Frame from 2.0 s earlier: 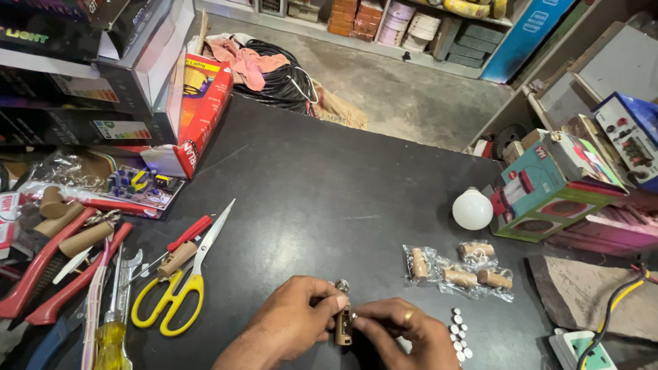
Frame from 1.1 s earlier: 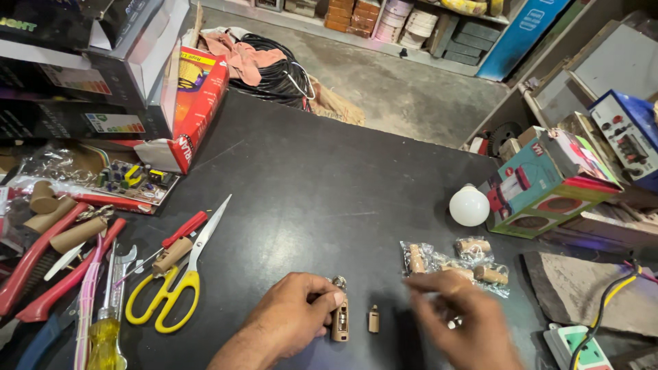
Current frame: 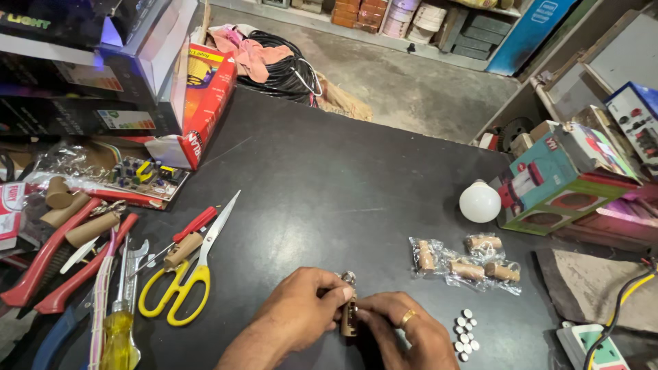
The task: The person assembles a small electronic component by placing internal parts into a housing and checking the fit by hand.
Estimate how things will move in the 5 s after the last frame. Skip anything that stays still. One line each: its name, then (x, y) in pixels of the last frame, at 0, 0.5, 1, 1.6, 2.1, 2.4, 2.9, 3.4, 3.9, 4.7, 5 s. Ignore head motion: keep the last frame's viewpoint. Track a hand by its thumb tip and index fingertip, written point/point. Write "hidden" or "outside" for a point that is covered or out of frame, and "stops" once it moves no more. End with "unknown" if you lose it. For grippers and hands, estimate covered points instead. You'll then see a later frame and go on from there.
small tan battery cover: (383, 315) (383, 315) (383, 315) (383, 315) (383, 315) (383, 315) (383, 315) (355, 308) stops
right hand: (366, 316)/(362, 304) (361, 317)/(359, 306) (361, 316)/(362, 304) (356, 314)/(356, 300) (357, 312)/(359, 307) (357, 314)/(358, 311) (401, 311)/(394, 287) (368, 312)/(359, 299) (361, 312)/(351, 298) (358, 311)/(365, 289) (363, 308)/(364, 300)

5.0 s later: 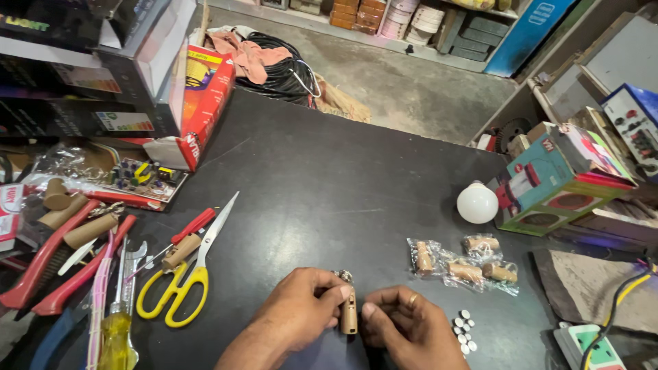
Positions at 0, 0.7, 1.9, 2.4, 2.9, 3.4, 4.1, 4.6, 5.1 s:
cork-shaped LED light with wire bundle: (349, 314) (345, 311) (346, 303) (346, 303) (346, 303) (347, 307) (349, 304) (360, 296) (366, 297)
tiny white plastic pull tab: hidden hidden (145, 262) (148, 261) (222, 269) (306, 277) (383, 290) (381, 291) (375, 291)
red-handled small screwdriver: (187, 229) (187, 229) (187, 229) (173, 216) stops
left hand: (345, 290)/(345, 297) (340, 286)/(343, 298) (126, 275)/(121, 263) (133, 262)/(131, 252) (147, 272)/(145, 256) (308, 274)/(301, 268) (344, 286)/(339, 283) (360, 302)/(348, 267) (366, 306)/(369, 288)
right hand: (362, 309)/(364, 302) (355, 325)/(353, 309) (357, 316)/(361, 303) (358, 318)/(359, 302) (358, 318)/(358, 302) (362, 306)/(359, 288) (387, 302)/(381, 281) (394, 297)/(387, 289) (390, 297)/(383, 287)

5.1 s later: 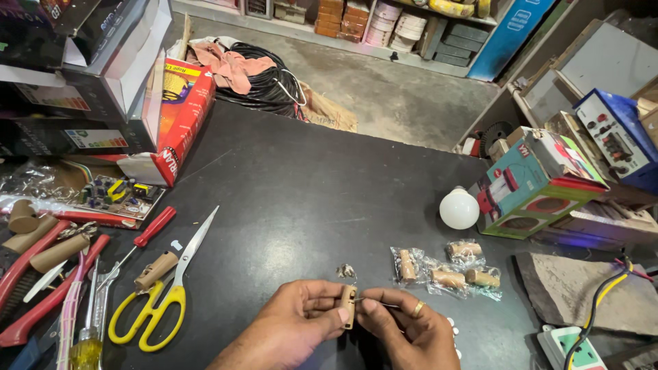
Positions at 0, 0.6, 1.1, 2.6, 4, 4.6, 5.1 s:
cork-shaped LED light with wire bundle: (349, 306) (349, 306) (347, 305) (347, 307) (366, 317) stops
small clear plastic bag: hidden hidden hidden (17, 177) (17, 177) (17, 177) (90, 183)
left hand: (347, 316)/(352, 297) (351, 316)/(356, 298) (347, 315)/(349, 299) (344, 317)/(352, 298) (91, 233)/(59, 190) (12, 214)/(22, 225) (103, 207)/(99, 178)
right hand: (372, 306)/(366, 295) (366, 310)/(363, 298) (364, 314)/(358, 297) (365, 301)/(357, 300) (358, 319)/(369, 295) stops

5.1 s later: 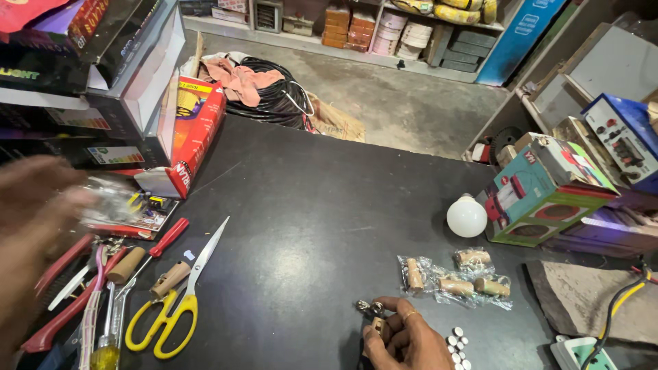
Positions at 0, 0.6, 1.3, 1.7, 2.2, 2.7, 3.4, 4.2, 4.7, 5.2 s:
cork-shaped LED light with wire bundle: (377, 326) (386, 336) (398, 351) (405, 343) (413, 334) (410, 340) (401, 341) stops
small clear plastic bag: (107, 202) (349, 330) (356, 305) (355, 308) (355, 310) (350, 315) (351, 317) (346, 292) (348, 288) (368, 305)
left hand: (119, 224)/(115, 196) (346, 324)/(356, 278) (339, 311)/(341, 305) (341, 315)/(338, 298) (342, 310)/(340, 300) (341, 293)/(349, 293) (363, 332)/(358, 305) (351, 317)/(351, 294) (350, 311)/(339, 298) (359, 343)/(372, 315)
right hand: (368, 330)/(377, 304) (379, 314)/(368, 323) (392, 305)/(364, 304) (378, 318)/(373, 306) (380, 318)/(382, 305) (376, 315)/(367, 322) (367, 321)/(364, 318) (366, 319)/(365, 316) (364, 331)/(362, 318) (385, 303)/(380, 314)

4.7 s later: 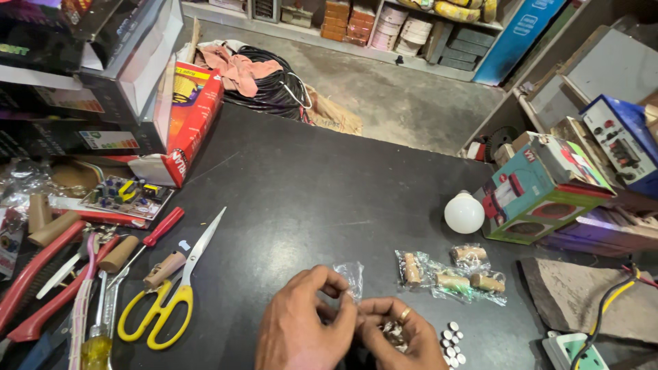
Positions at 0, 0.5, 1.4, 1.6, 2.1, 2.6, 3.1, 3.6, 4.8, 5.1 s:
cork-shaped LED light with wire bundle: (394, 334) (398, 333) (406, 331) (388, 319) (376, 300) (350, 343) stops
small clear plastic bag: (349, 281) (368, 298) (346, 288) (345, 283) (348, 275) (351, 275) (355, 302) (361, 287) (337, 277) (338, 278)
left hand: (349, 303)/(338, 290) (357, 336)/(371, 308) (343, 310)/(327, 287) (338, 300)/(322, 272) (344, 293)/(333, 293) (345, 294)/(336, 298) (348, 269)/(363, 285) (352, 269)/(366, 271) (328, 254)/(334, 270) (328, 255)/(332, 270)
right hand: (362, 324)/(359, 311) (384, 297)/(378, 308) (417, 308)/(401, 283) (397, 306)/(399, 279) (387, 305)/(393, 292) (360, 321)/(373, 297) (377, 313)/(387, 307) (377, 310)/(372, 291) (483, 272)/(498, 249) (455, 288)/(489, 249)

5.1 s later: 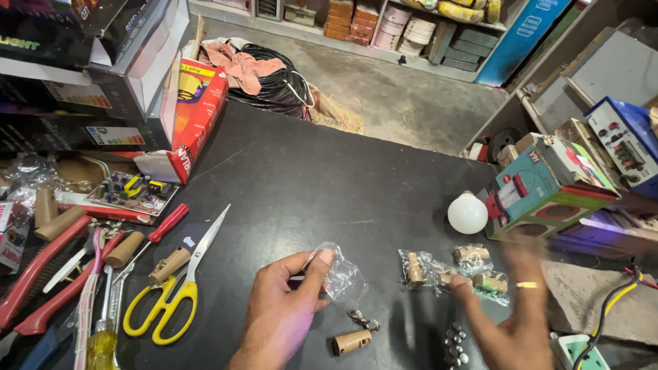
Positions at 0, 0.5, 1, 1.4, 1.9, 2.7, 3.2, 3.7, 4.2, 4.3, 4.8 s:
cork-shaped LED light with wire bundle: (352, 341) (362, 330) (368, 305) (363, 301) (360, 303) (354, 294) (351, 298) (345, 297) (364, 325) (366, 324) hidden
small clear plastic bag: (339, 275) (334, 277) (341, 280) (340, 279) (342, 281) (347, 283) (356, 294) (360, 297) (368, 315) (371, 312) (368, 301)
left hand: (330, 252)/(333, 267) (326, 252)/(322, 263) (333, 255)/(336, 272) (338, 257)/(339, 278) (352, 275)/(356, 280) (354, 273)/(363, 288) (363, 278)/(366, 303) (359, 288)/(364, 295) (364, 302)/(359, 303) (373, 304)/(365, 293) (361, 303)/(355, 293)
right hand: (455, 285)/(490, 248) (368, 340)/(370, 316) (363, 315)/(375, 295) (363, 315)/(370, 298) (363, 321)/(375, 294) (377, 307)/(377, 289) (385, 309)/(390, 294) (388, 304)/(391, 282) (391, 302)/(408, 263) (391, 301)/(407, 260) (383, 313)/(407, 253)

